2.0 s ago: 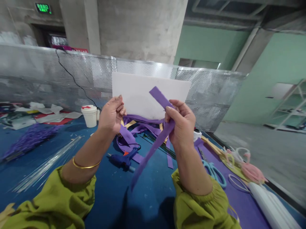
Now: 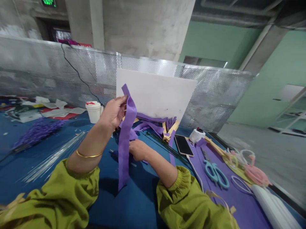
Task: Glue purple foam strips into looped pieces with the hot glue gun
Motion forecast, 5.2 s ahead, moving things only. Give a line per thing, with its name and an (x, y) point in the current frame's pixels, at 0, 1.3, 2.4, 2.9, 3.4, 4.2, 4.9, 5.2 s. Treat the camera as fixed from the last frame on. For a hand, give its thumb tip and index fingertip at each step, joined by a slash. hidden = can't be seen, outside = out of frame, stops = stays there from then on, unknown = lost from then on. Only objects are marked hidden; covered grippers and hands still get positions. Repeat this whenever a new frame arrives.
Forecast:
purple foam strip: (126, 130) (129, 118) (129, 119) (128, 119) (127, 118) (124, 116) (122, 114) (121, 114)
blue hot glue gun: (130, 157) (146, 114) (146, 114) (145, 114) (144, 115) (142, 117) (140, 119) (139, 119)
left hand: (129, 95)/(128, 97) (130, 99)/(129, 101) (130, 99)/(129, 100) (129, 98)/(129, 100) (126, 97)/(126, 98) (123, 93)/(122, 95) (118, 91)/(118, 93) (116, 90)/(117, 91)
right hand: (132, 155)/(125, 152) (142, 119)/(144, 123) (140, 120)/(146, 125) (139, 119)/(145, 125) (139, 120)/(144, 125) (137, 122)/(143, 127) (135, 124)/(143, 128) (134, 125)/(143, 129)

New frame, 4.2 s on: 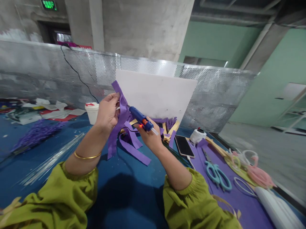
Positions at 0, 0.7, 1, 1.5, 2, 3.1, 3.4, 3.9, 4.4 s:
purple foam strip: (122, 117) (120, 115) (119, 115) (115, 112) (112, 113) (156, 129) (149, 131) (141, 129) (141, 130)
blue hot glue gun: (141, 118) (139, 120) (138, 120) (142, 119) (126, 154) (124, 160) stops
left hand: (121, 94)/(120, 96) (116, 92)/(116, 94) (114, 91)/(115, 92) (108, 88)/(108, 90) (112, 82)/(110, 86) (140, 134)/(138, 120) (137, 139)/(138, 137) (135, 135)/(134, 140) (138, 136)/(136, 143)
right hand: (135, 123)/(142, 128) (134, 125)/(142, 130) (133, 126)/(142, 130) (136, 124)/(141, 126) (133, 156)/(124, 153) (162, 127)/(154, 120) (153, 128)/(149, 125) (140, 133)/(144, 131) (142, 129)/(148, 131)

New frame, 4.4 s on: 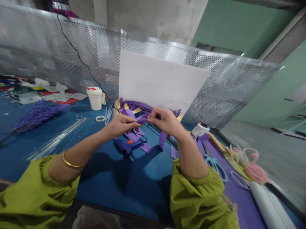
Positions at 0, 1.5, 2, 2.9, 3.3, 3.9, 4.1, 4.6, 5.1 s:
purple foam strip: (146, 119) (145, 122) (145, 122) (148, 121) (152, 119) (155, 119) (155, 119) (155, 118) (151, 120)
left hand: (143, 125)/(140, 132) (138, 127)/(139, 125) (140, 126)/(140, 129) (140, 125)/(139, 128) (138, 123)/(137, 125) (121, 104)/(119, 116) (127, 107)/(126, 116) (120, 104)/(120, 119) (136, 119)/(135, 119)
right hand: (148, 119)/(154, 121) (147, 126)/(149, 126) (144, 126)/(147, 126) (149, 123)/(154, 124) (154, 121)/(158, 122) (158, 120)/(162, 121) (157, 120)/(162, 121) (158, 120)/(162, 121) (153, 122)/(157, 122)

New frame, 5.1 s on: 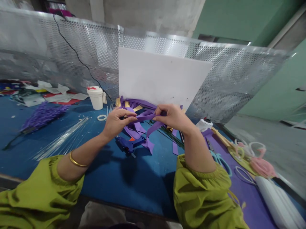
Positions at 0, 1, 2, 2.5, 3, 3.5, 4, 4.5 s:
purple foam strip: (152, 116) (151, 116) (144, 124) (144, 124) (149, 117) (151, 108) (146, 117) (144, 121)
left hand: (136, 117)/(135, 117) (117, 102)/(115, 115) (138, 121)/(138, 122) (137, 122)/(138, 123) (136, 122)/(133, 124) (142, 124)/(140, 124) (145, 129)/(145, 126) (138, 122)/(137, 127)
right hand: (154, 118)/(158, 119) (153, 117)/(157, 118) (143, 122)/(146, 123) (141, 124)/(144, 124) (149, 119)/(153, 119) (149, 103)/(155, 107) (145, 104)/(146, 109) (146, 104)/(148, 108)

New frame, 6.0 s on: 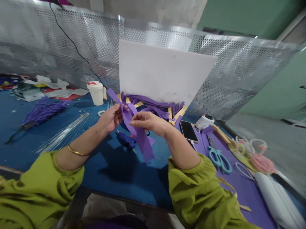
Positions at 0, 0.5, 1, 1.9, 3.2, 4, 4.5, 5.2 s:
purple foam strip: (131, 122) (122, 130) (126, 132) (135, 136) (133, 139) (133, 139) (132, 137) (129, 136)
blue hot glue gun: (126, 141) (126, 141) (134, 136) (153, 141) (147, 146) (147, 147) (147, 148) (146, 151)
right hand: (128, 124)/(132, 126) (146, 134)/(137, 131) (139, 139)/(135, 132) (148, 150)/(149, 144) (142, 154)/(148, 156) (143, 153)/(148, 157) (142, 154)/(148, 159) (142, 155)/(147, 160)

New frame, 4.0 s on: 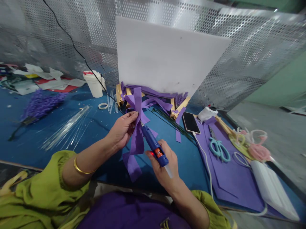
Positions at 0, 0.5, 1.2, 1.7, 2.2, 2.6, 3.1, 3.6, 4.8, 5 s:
purple foam strip: (137, 135) (136, 133) (133, 131) (132, 130) (130, 130) (128, 128) (126, 128) (116, 126) (145, 111) (157, 112)
blue hot glue gun: (154, 145) (153, 146) (152, 147) (151, 148) (150, 149) (149, 150) (148, 150) (139, 149) (146, 144) (146, 144)
left hand: (141, 114)/(138, 115) (138, 110)/(136, 113) (134, 108)/(132, 110) (131, 107)/(131, 108) (130, 106)/(129, 105) (126, 103)/(127, 103) (124, 100)/(124, 101) (112, 92)/(113, 95) (130, 96)/(128, 97) (135, 105)/(131, 101)
right hand: (148, 149)/(154, 152) (147, 149)/(154, 154) (147, 150)/(152, 154) (146, 151)/(152, 156) (145, 152)/(151, 157) (145, 153)/(151, 158) (145, 153)/(151, 156) (154, 154)/(143, 143) (154, 122)/(154, 110) (170, 119)/(167, 116)

